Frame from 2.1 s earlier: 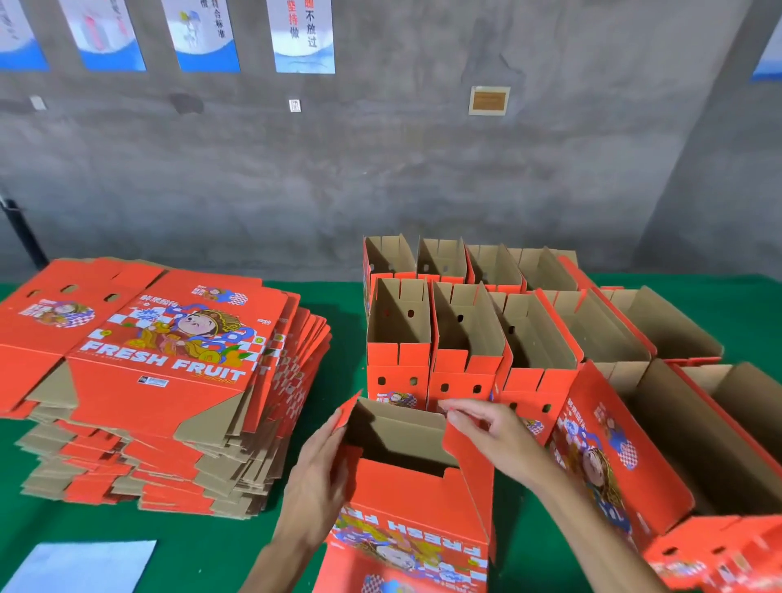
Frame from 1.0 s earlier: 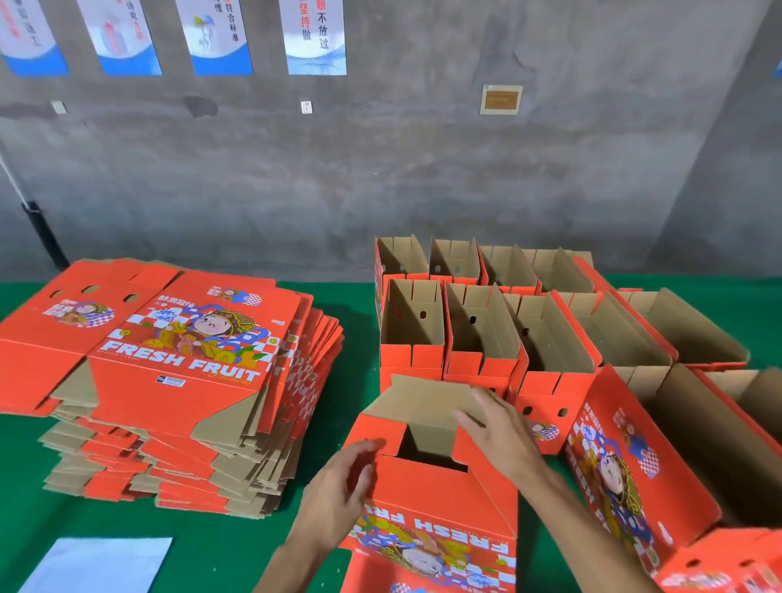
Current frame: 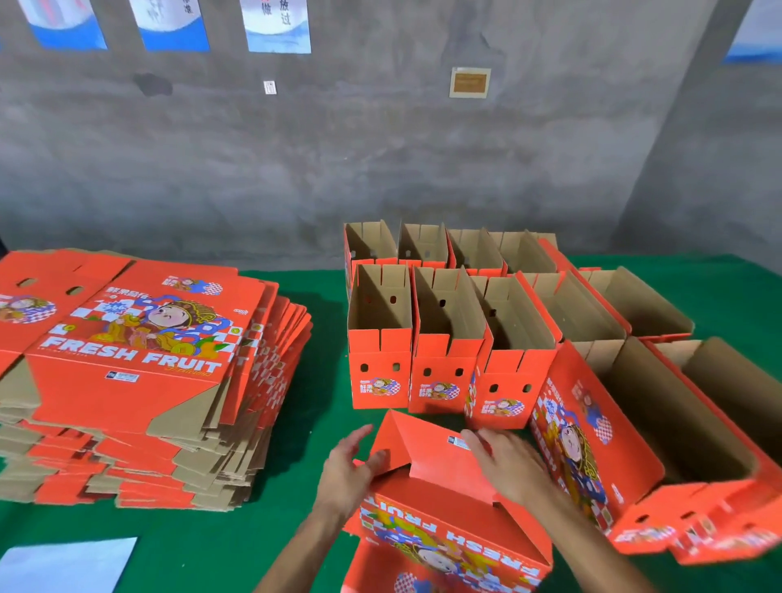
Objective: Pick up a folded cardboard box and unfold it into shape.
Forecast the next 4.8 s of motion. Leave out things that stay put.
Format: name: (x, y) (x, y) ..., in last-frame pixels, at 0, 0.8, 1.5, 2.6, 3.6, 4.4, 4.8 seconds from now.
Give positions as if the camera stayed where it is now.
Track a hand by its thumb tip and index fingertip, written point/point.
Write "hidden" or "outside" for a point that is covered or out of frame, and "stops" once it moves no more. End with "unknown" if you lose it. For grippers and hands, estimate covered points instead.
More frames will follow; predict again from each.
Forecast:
orange Fresh Fruit cardboard box: (446, 507) (441, 522) (439, 522) (415, 472) (469, 469) (511, 529) (518, 510)
left hand: (387, 456)/(373, 431) (405, 441)/(384, 420) (457, 546)/(431, 452) (381, 480)/(370, 412) (396, 382)/(410, 404) (517, 435)/(508, 411) (502, 446)/(488, 422)
right hand: (465, 432)/(481, 453) (492, 440)/(490, 457) (520, 440)/(506, 444) (516, 466)/(503, 461) (501, 492)/(485, 443) outside outside

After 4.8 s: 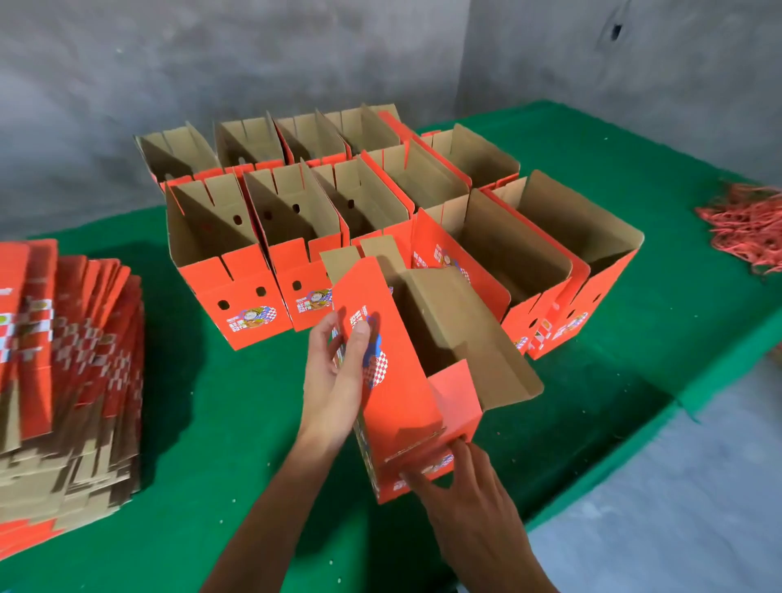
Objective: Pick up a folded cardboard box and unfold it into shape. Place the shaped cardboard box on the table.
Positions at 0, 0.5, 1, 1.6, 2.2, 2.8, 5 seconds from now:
orange Fresh Fruit cardboard box: (418, 373) (435, 343) (442, 288) (364, 354) stops
orange Fresh Fruit cardboard box: (12, 318) (12, 318) (12, 318) (12, 318) outside outside (282, 403)
left hand: (366, 328)/(352, 311) (395, 326)/(397, 329) (390, 295)/(401, 298) (76, 350)/(84, 335) outside outside (84, 404)/(99, 371)
right hand: (447, 508)/(409, 469) (463, 473)/(447, 436) (451, 384)/(449, 381) (201, 393)/(201, 371) outside outside (352, 297)/(338, 297)

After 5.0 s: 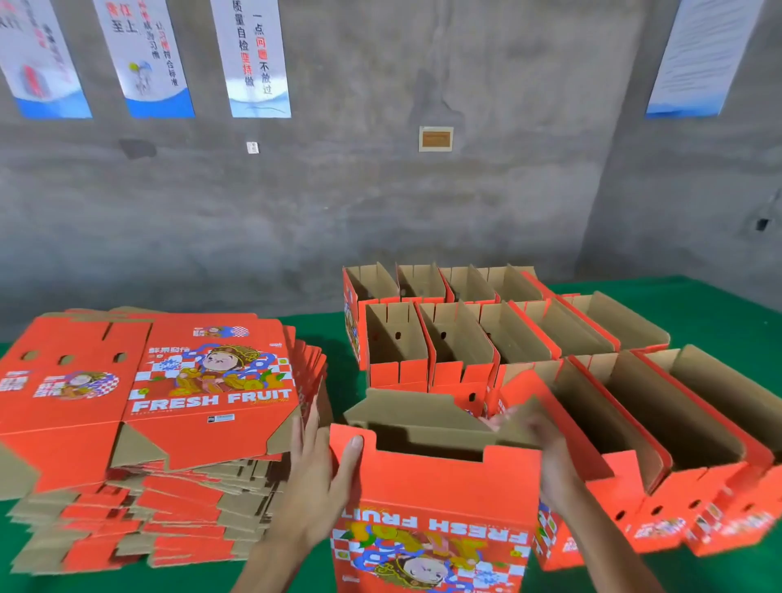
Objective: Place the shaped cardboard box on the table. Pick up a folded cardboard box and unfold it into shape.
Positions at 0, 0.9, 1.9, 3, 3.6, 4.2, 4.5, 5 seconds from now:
orange Fresh Fruit cardboard box: (434, 501) (429, 500) (425, 515) (396, 505) (462, 446) (503, 469) (506, 457) (483, 439)
left hand: (361, 442)/(356, 424) (400, 474)/(402, 453) (392, 463)/(395, 454) (339, 457)/(348, 430) (381, 421)/(389, 397) (477, 429)/(482, 436) (476, 436)/(463, 432) (424, 430)/(425, 418)
right hand: (522, 420)/(511, 417) (513, 412)/(490, 404) (434, 474)/(461, 429) (486, 512)/(473, 491) (540, 462)/(517, 426) (514, 546)/(495, 511) (500, 561)/(494, 521) (423, 470)/(425, 440)

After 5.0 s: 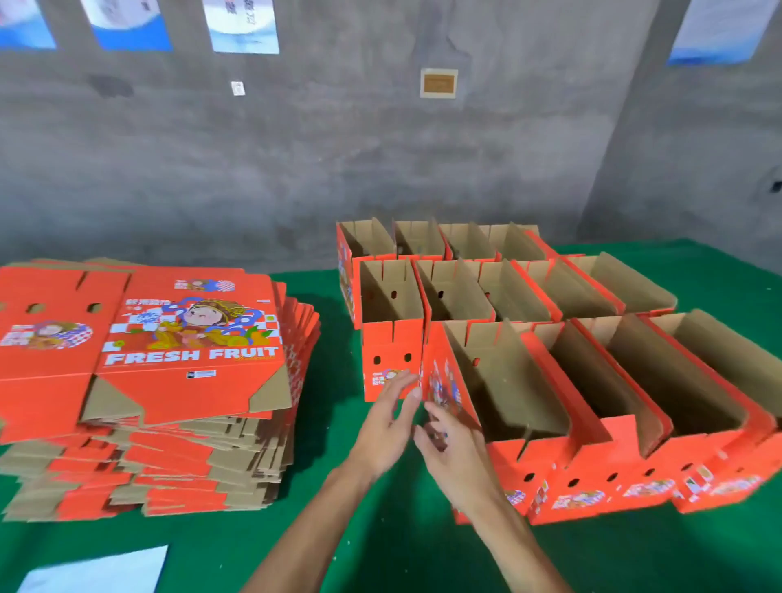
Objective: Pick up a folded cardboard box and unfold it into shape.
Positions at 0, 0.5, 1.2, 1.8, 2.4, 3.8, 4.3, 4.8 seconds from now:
orange Fresh Fruit cardboard box: (147, 336) (110, 335) (102, 325) (226, 277) (342, 352) (333, 500) (356, 507) (354, 499)
left hand: (419, 392)/(421, 379) (153, 377)/(100, 337) (8, 371)/(20, 356) (9, 307)/outside (230, 304)/(188, 235) (234, 445)/(251, 427) (289, 448)/(255, 407) (304, 458)/(311, 415)
right hand: (417, 431)/(420, 402) (231, 390)/(252, 369) (265, 369)/(276, 350) (379, 250)/(373, 246) (503, 269)/(473, 267) (437, 389)/(432, 374) (447, 391)/(449, 400) (416, 398)/(408, 380)

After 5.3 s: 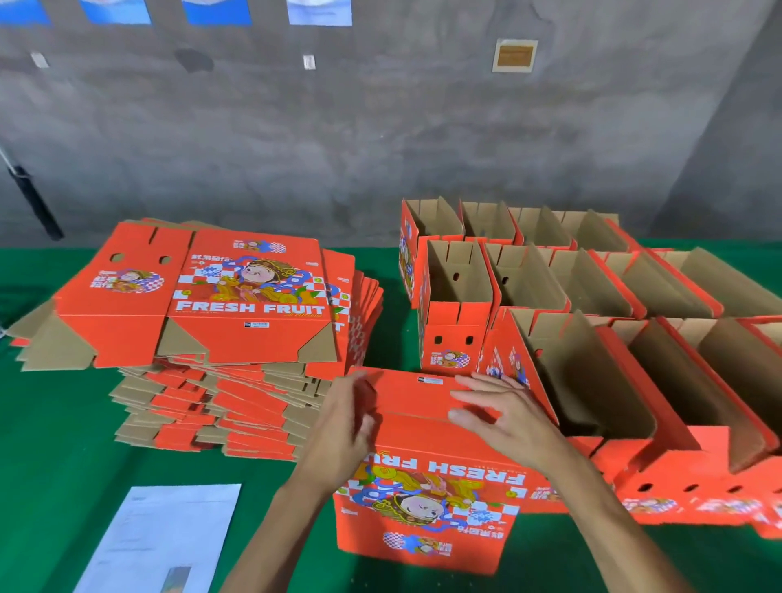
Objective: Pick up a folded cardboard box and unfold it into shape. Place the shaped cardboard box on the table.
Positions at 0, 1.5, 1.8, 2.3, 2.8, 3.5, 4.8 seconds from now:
orange Fresh Fruit cardboard box: (430, 471) (422, 474) (425, 487) (450, 489) (476, 383) (605, 168) (486, 394)
left hand: (364, 414)/(379, 376) (409, 444)/(403, 387) (395, 428)/(393, 385) (398, 417)/(398, 385) (378, 287)/(370, 265) (424, 264)/(424, 244) (464, 396)/(450, 376)
right hand: (452, 415)/(448, 393) (503, 418)/(501, 459) (509, 476)/(504, 498) (509, 482)/(490, 470) (529, 366)/(509, 359) (528, 321)/(506, 276) (436, 433)/(435, 442)

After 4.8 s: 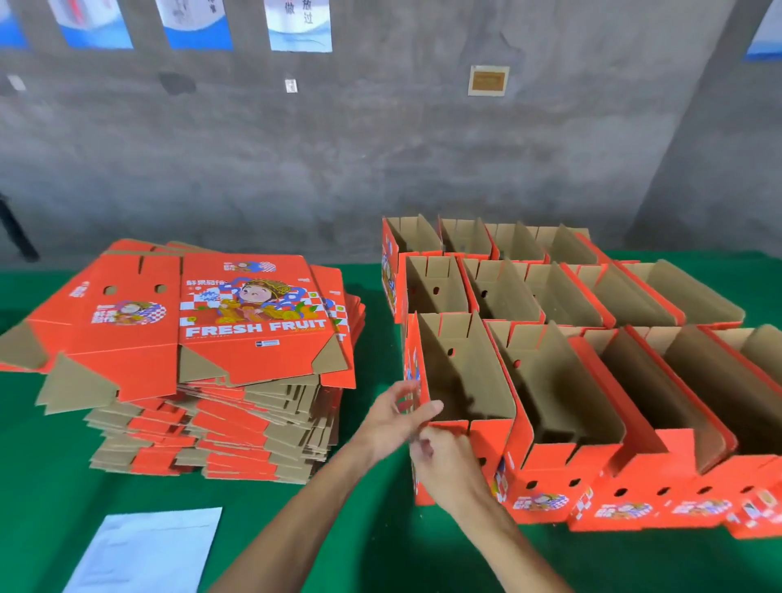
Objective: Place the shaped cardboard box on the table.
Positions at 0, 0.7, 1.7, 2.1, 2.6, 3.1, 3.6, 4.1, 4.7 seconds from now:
orange Fresh Fruit cardboard box: (458, 403) (414, 376) stops
orange Fresh Fruit cardboard box: (208, 318) (175, 310) (126, 246) (227, 289) (219, 285) (207, 280) (198, 264) (173, 271) (191, 286)
left hand: (442, 407)/(429, 388) (146, 398)/(134, 345) outside outside unknown
right hand: (417, 445)/(416, 454) (324, 364)/(328, 358) (372, 232)/(368, 220) unknown

